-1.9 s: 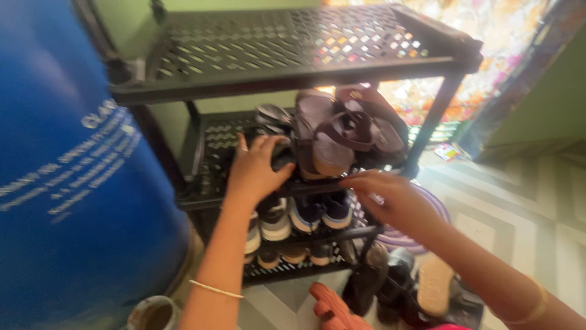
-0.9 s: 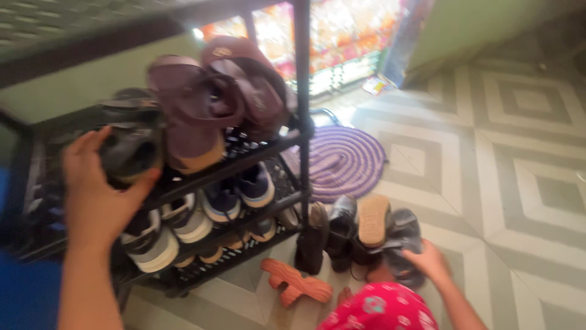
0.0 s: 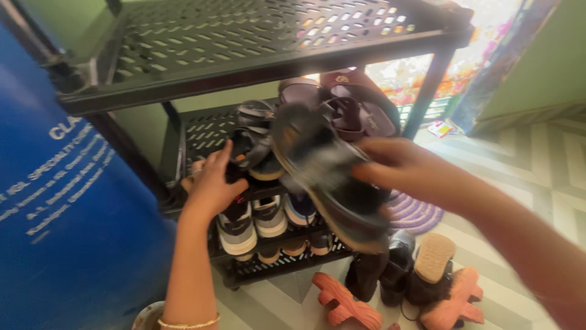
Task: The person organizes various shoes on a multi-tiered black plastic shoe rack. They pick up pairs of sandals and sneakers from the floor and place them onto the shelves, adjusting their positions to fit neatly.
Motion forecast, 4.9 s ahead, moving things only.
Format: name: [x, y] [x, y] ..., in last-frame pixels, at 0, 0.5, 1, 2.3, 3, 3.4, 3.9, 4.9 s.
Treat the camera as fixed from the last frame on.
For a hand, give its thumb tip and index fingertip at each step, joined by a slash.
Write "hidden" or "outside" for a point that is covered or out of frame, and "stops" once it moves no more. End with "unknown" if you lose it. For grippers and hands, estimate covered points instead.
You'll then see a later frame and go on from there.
black sandal with orange tag: [328, 174] [246, 140] [249, 135] [248, 147] [243, 142] [241, 138] [243, 145] [242, 144]
black cloth: [238, 160] [225, 167] [213, 137] [205, 166] [192, 162] [180, 140] [189, 161] [180, 142]
left hand: [247, 189]/[227, 142] [224, 192]/[195, 134] [208, 131]/[172, 108] [213, 149]/[209, 143] [213, 135]/[208, 125] [212, 97]/[207, 92] [215, 134]/[204, 130] [208, 111]/[204, 103]
right hand: [363, 173]/[350, 162] [263, 130]/[261, 115] [266, 129]/[267, 123] [268, 162]/[259, 139] [270, 160]/[253, 150] stops

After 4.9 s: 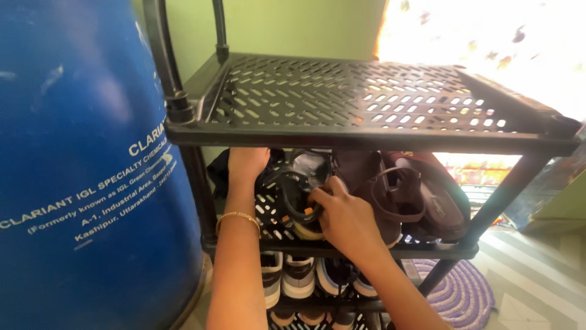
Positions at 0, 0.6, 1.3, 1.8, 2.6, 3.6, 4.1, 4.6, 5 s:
black sandal with orange tag: [302, 191] [300, 194] [314, 191] stops
black cloth: [233, 167] [239, 189] [249, 199] [253, 205] stops
black lace-up shoe: hidden hidden hidden hidden outside outside outside hidden [556, 56]
left hand: [269, 146]/[267, 138] [274, 178]/[274, 172] [292, 197]/[284, 172] [424, 285]/[417, 267] outside outside outside outside [505, 95]/[527, 77]
right hand: [326, 215]/[314, 199] [325, 214]/[310, 193] [427, 240]/[409, 226] [484, 290]/[474, 282] outside outside outside outside [561, 116]/[585, 70]

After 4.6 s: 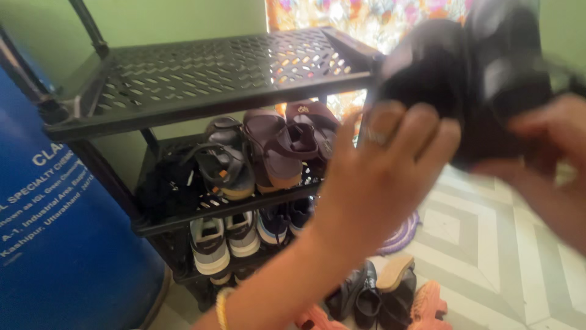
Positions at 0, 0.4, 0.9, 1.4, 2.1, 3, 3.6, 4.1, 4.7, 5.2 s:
black cloth: [169, 185] [169, 185] [169, 185] [169, 185] [166, 176] [163, 154] [174, 154] [314, 75] [289, 25] [289, 22]
black lace-up shoe: [421, 82] [268, 3] [265, 24] [279, 32] [270, 28] [270, 28] [270, 28] [270, 28] [267, 30] [252, 31]
black strap shoe: [508, 82] [324, 5] [313, 29] [313, 33] [302, 38] stops
left hand: [418, 155]/[436, 128] [289, 41]/[293, 24] [300, 48]/[293, 23] [303, 55]/[283, 10] [163, 162]/[159, 151] [107, 132]/[105, 131] [149, 153]/[152, 150] [272, 69]/[284, 70] [308, 70]/[305, 33] [304, 77]/[299, 46]
right hand: [480, 173]/[511, 131] [351, 52]/[356, 14] [326, 55]/[322, 29] [330, 55]/[320, 21] [328, 86]/[330, 73] [321, 100]/[329, 75] [258, 165]/[269, 132] [283, 123]/[355, 92] [287, 25]/[275, 11] [266, 10]/[284, 25]

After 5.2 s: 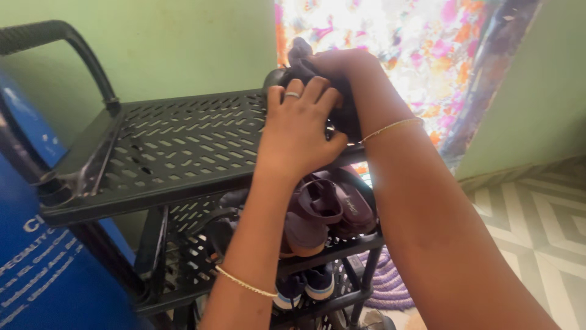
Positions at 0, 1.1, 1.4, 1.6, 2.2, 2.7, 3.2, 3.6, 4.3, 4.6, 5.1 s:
black cloth: [313, 69] [319, 68] [322, 68] [324, 69] [330, 67] [339, 63] [424, 42] [342, 77] [326, 81] [342, 81] [359, 75]
black lace-up shoe: [284, 87] [283, 85] [280, 82] [278, 83] [279, 86] [272, 83] [268, 84] [271, 85] [259, 88] [261, 87] [267, 87]
left hand: [341, 135]/[335, 103] [344, 126]/[333, 109] [346, 125]/[334, 106] [347, 125]/[333, 104] [350, 123]/[331, 105] [350, 128]/[332, 109] [354, 129]/[323, 112] [357, 131]/[328, 112] [347, 128]/[319, 107] [344, 132]/[322, 116] [351, 130]/[324, 98]
right hand: [293, 59]/[307, 71] [310, 63]/[317, 70] [309, 70]/[315, 78] [303, 60]/[315, 70] [342, 69]/[352, 68] [356, 61]/[357, 60] [361, 53]/[357, 43] [329, 85]/[323, 77] [305, 80]/[313, 78] [333, 66]/[341, 68] [364, 55]/[370, 76]

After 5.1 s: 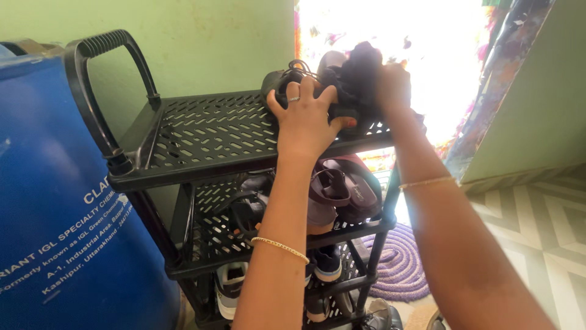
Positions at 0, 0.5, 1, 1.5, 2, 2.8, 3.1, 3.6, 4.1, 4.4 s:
black cloth: [364, 78] [395, 71] [354, 74] [343, 82] [318, 65] [335, 68] [332, 73] [318, 73] [332, 79] [352, 71]
black lace-up shoe: [286, 87] [287, 85] [284, 87] [280, 88] [271, 85] [274, 90] stops
left hand: [355, 122]/[333, 96] [355, 123]/[333, 104] [344, 124]/[326, 86] [352, 127]/[320, 114] [347, 123]/[326, 103] [355, 125]/[331, 107] [353, 123]/[330, 102] [344, 126]/[325, 103] [354, 121]/[326, 107] [356, 124]/[330, 106]
right hand: [370, 61]/[377, 79] [414, 39]/[403, 46] [337, 73]/[349, 55] [320, 66]/[315, 66] [314, 58]/[301, 55] [319, 43]/[315, 47] [303, 76]/[310, 81] [288, 77]/[307, 84] [338, 75]/[345, 72] [364, 86]/[368, 76]

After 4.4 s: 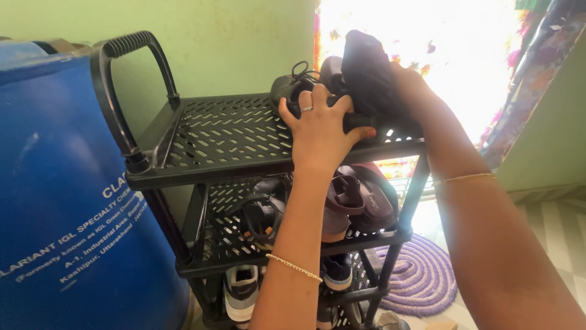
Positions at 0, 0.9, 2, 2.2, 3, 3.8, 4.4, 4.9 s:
black cloth: [374, 78] [441, 88] [322, 105] [321, 103] [315, 112] [316, 106] [320, 108] [356, 87]
left hand: [374, 134]/[348, 114] [360, 139]/[345, 118] [347, 128]/[338, 115] [347, 130]/[337, 117] [347, 138]/[336, 125] [347, 128]/[336, 109] [343, 123]/[330, 103] [349, 127]/[325, 89]
right hand: [385, 94]/[390, 84] [410, 38]/[417, 16] [315, 90]/[305, 87] [314, 84]/[305, 83] [302, 92]/[293, 94] [299, 91]/[286, 84] [300, 70]/[318, 73] [351, 28]/[368, 9]

